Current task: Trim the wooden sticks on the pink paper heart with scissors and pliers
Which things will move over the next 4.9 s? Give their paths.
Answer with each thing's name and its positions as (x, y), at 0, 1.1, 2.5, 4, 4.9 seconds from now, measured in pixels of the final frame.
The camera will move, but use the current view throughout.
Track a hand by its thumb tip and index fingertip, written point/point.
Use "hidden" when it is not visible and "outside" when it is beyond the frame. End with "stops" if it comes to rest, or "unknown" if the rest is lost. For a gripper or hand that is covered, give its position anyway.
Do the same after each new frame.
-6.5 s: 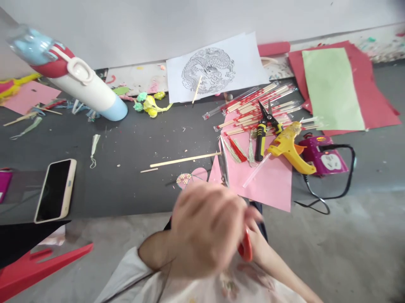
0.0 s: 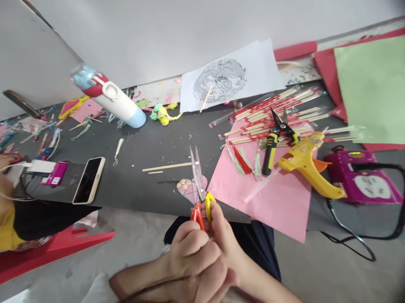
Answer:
red and yellow scissors: (201, 200) outside outside (225, 234) (226, 237)
long wooden stick: (170, 167) (167, 275) (166, 270) (180, 209) (186, 192)
left hand: (225, 265)/(213, 273) (187, 281)/(190, 265) (187, 267)/(191, 260) (196, 207)/(200, 204) (211, 260)/(206, 256)
right hand: (197, 229)/(201, 217) outside outside/(212, 291) (218, 257)/(216, 237) (215, 260)/(214, 238)

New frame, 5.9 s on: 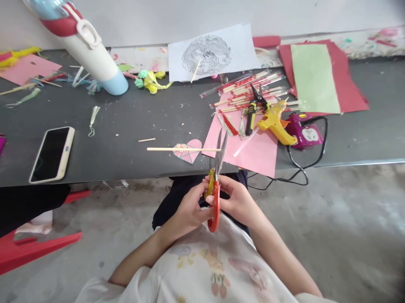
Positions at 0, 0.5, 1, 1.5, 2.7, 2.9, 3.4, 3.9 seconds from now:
red and yellow scissors: (216, 178) (216, 176) (216, 175) (221, 177) (224, 188) (225, 187) (224, 185) (223, 184)
long wooden stick: (184, 150) (187, 146) (186, 146) (191, 146) (184, 171) (182, 170) (180, 174) (180, 173)
left hand: (220, 206)/(218, 192) (223, 204)/(220, 193) (221, 204)/(219, 196) (220, 209)/(217, 193) (196, 168)/(202, 162) stops
right hand: (205, 200)/(205, 179) (208, 192)/(206, 181) (207, 191)/(205, 183) (210, 193)/(210, 181) (227, 217)/(210, 188) (232, 210)/(209, 186) (229, 207)/(211, 188) (226, 205)/(211, 186)

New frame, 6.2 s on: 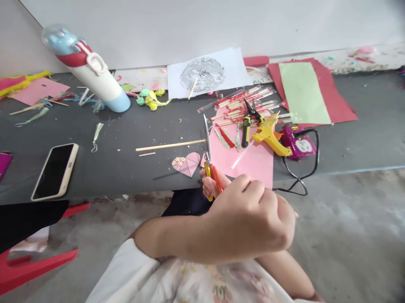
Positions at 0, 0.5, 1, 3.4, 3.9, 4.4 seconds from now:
red and yellow scissors: (211, 165) (209, 167) (210, 168) (202, 171) (204, 170) hidden
left hand: (279, 210)/(263, 206) (258, 201)/(256, 192) (257, 194)/(255, 188) (246, 198)/(244, 193) (248, 204)/(248, 199) (208, 176)/(215, 165)

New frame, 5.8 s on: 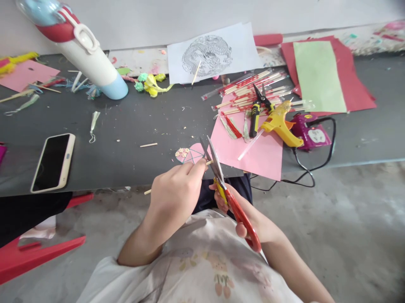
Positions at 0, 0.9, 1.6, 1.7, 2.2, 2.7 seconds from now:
red and yellow scissors: (224, 188) (225, 188) (230, 191) (231, 192) (251, 193) (241, 214)
long wooden stick: (178, 178) (182, 175) (188, 176) (184, 175) (189, 191) (193, 194)
left hand: (197, 172)/(204, 165) (199, 172)/(207, 166) (200, 173)/(206, 170) (198, 170)/(202, 166) (204, 182)/(198, 189) (205, 185)/(201, 193)
right hand: (238, 234)/(212, 187) (217, 213)/(222, 195) (229, 232)/(221, 192) (231, 230)/(222, 193) (258, 210)/(238, 204) (246, 228)/(240, 227)

